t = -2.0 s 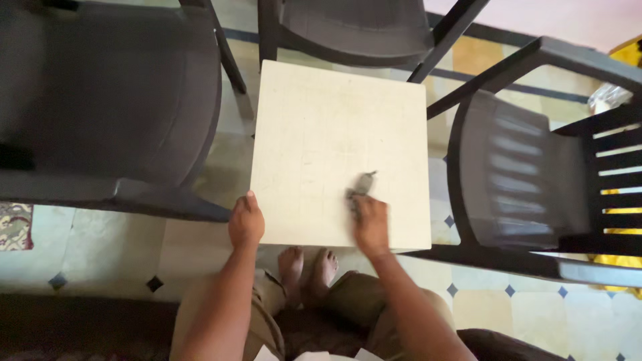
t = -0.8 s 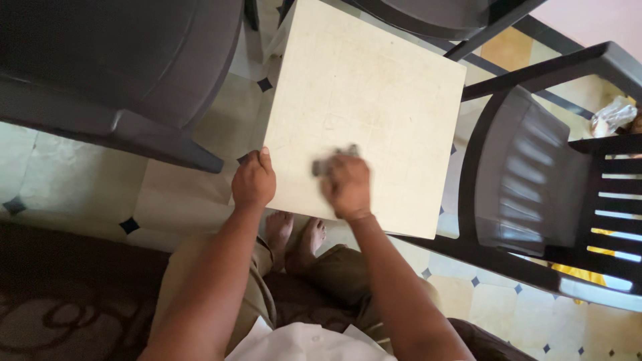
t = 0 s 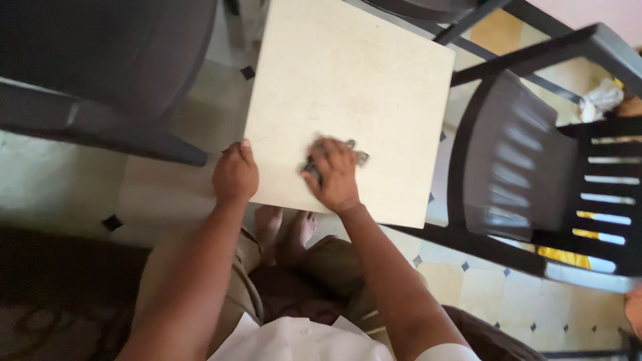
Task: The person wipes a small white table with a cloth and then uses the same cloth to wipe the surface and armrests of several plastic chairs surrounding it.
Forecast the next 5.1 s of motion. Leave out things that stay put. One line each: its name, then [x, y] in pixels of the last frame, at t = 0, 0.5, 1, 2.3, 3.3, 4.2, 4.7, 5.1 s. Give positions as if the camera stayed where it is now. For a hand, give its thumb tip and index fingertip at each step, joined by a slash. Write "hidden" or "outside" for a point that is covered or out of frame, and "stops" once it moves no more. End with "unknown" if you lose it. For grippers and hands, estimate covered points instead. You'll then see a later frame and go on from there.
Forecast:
small grey cloth: [331, 160] [414, 176] [407, 200] [410, 191] [339, 92] [329, 130] [337, 41] [420, 56]
left hand: [247, 143]/[245, 155] [248, 143]/[245, 151] [259, 149]/[241, 127] [293, 171]/[288, 144] [302, 174]/[291, 137] stops
right hand: [310, 172]/[320, 148] [397, 180]/[414, 166] [379, 207]/[394, 187] [391, 193]/[407, 179] [327, 104]/[331, 88] [309, 149]/[311, 123] [330, 64]/[327, 40] [400, 50]/[414, 37]

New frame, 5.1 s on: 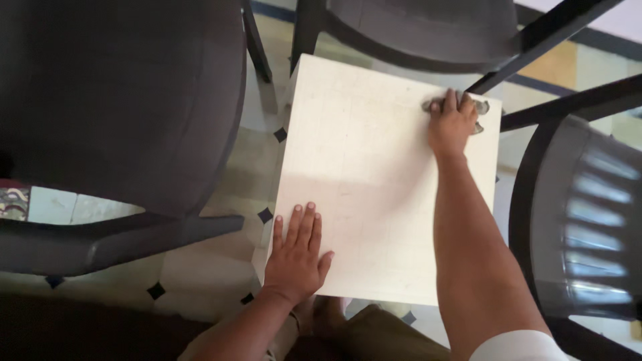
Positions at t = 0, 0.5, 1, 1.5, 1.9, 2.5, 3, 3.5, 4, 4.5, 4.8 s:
small grey cloth: [457, 108] [333, 77] [301, 223] [292, 118] [278, 213] [411, 272] [489, 297] [485, 190] [473, 87] [349, 68] [449, 171]
left hand: [330, 252]/[316, 213] [328, 251]/[316, 215] [248, 227]/[254, 220] [252, 231]/[264, 223] [234, 229]/[248, 219] [320, 248]/[312, 223] [328, 246]/[317, 216] [334, 251]/[324, 216] [335, 251]/[325, 215] [330, 249]/[323, 214] [332, 246]/[325, 212]
right hand: [433, 105]/[449, 89] [303, 93]/[302, 69] [293, 251]/[275, 229] [273, 149]/[273, 133] [260, 255]/[260, 243] [393, 303]/[385, 276] [488, 298]/[502, 285] [479, 188]/[492, 180] [478, 87]/[483, 83] [338, 91]/[339, 72] [428, 191]/[433, 171]

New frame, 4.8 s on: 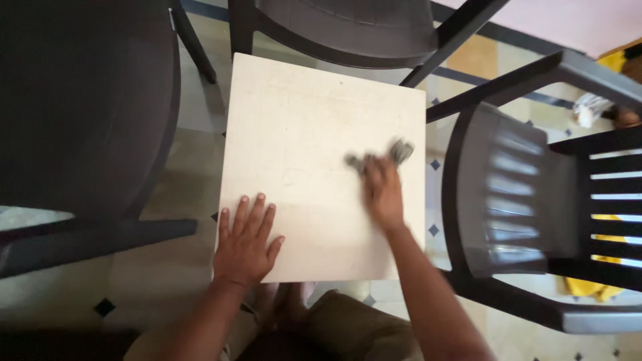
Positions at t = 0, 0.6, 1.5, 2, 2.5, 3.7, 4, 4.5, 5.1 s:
small grey cloth: [380, 158] [346, 232] [371, 224] [367, 231] [364, 229] [344, 203] [340, 193] [359, 190] [411, 184]
right hand: [365, 178]/[367, 160] [335, 235]/[348, 215] [383, 222]/[392, 198] [370, 210]/[383, 209] [349, 259]/[360, 217] [325, 220]/[327, 197] [333, 214]/[316, 205] [347, 204]/[345, 185] [402, 190]/[406, 176]

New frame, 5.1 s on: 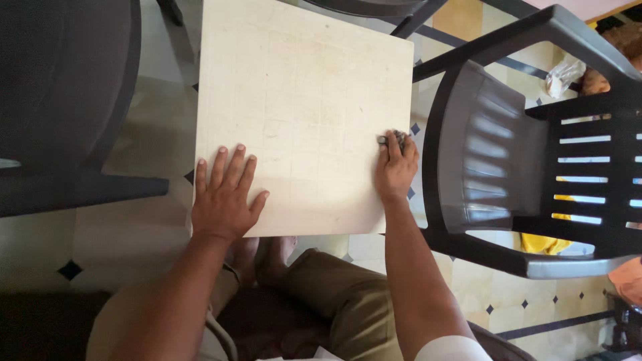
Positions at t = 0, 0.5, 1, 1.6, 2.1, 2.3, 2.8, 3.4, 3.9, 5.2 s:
small grey cloth: [393, 141] [390, 192] [393, 96] [387, 176] [378, 89] [360, 111] [330, 169] [329, 167] [329, 166] [236, 22]
right hand: [384, 148]/[389, 133] [378, 202]/[386, 185] [382, 107]/[389, 88] [377, 185]/[386, 167] [356, 90]/[363, 73] [341, 121]/[345, 102] [312, 187]/[310, 166] [310, 185]/[317, 162] [315, 177]/[315, 157] [234, 46]/[220, 23]

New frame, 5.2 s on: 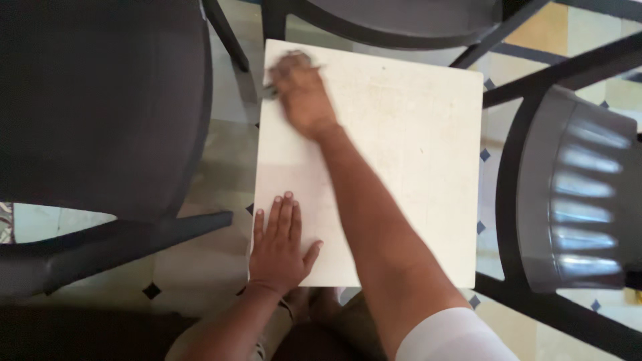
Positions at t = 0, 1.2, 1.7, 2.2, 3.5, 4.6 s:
small grey cloth: [292, 70] [354, 235] [345, 257] [378, 261] [407, 283] [474, 118]
left hand: [317, 242]/[293, 201] [234, 215]/[259, 211] [268, 230]/[254, 212] [312, 246]/[296, 214] stops
right hand: [289, 92]/[277, 72] [343, 250]/[336, 235] [346, 281]/[334, 262] [368, 276]/[367, 258] [414, 281]/[424, 270] [456, 124]/[474, 108]

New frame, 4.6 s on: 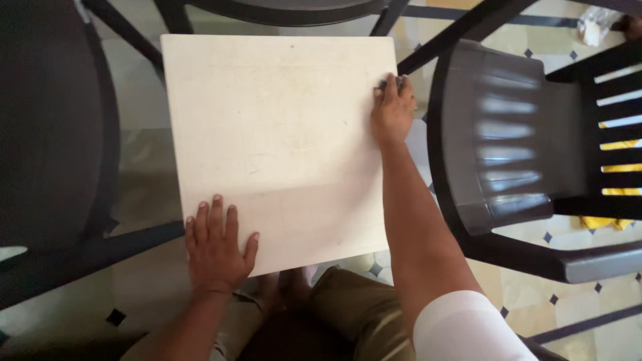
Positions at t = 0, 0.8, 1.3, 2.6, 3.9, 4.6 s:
small grey cloth: [392, 85] [395, 170] [387, 51] [244, 103] [295, 197] [228, 151]
left hand: [254, 235]/[232, 208] [254, 236]/[231, 209] [256, 236]/[234, 209] [253, 236]/[231, 206] [291, 230]/[265, 191] [258, 171]/[252, 152]
right hand: [377, 94]/[390, 76] [385, 179]/[398, 157] [359, 52]/[369, 36] [225, 120]/[248, 78] [334, 209]/[348, 180] [332, 209]/[346, 181]

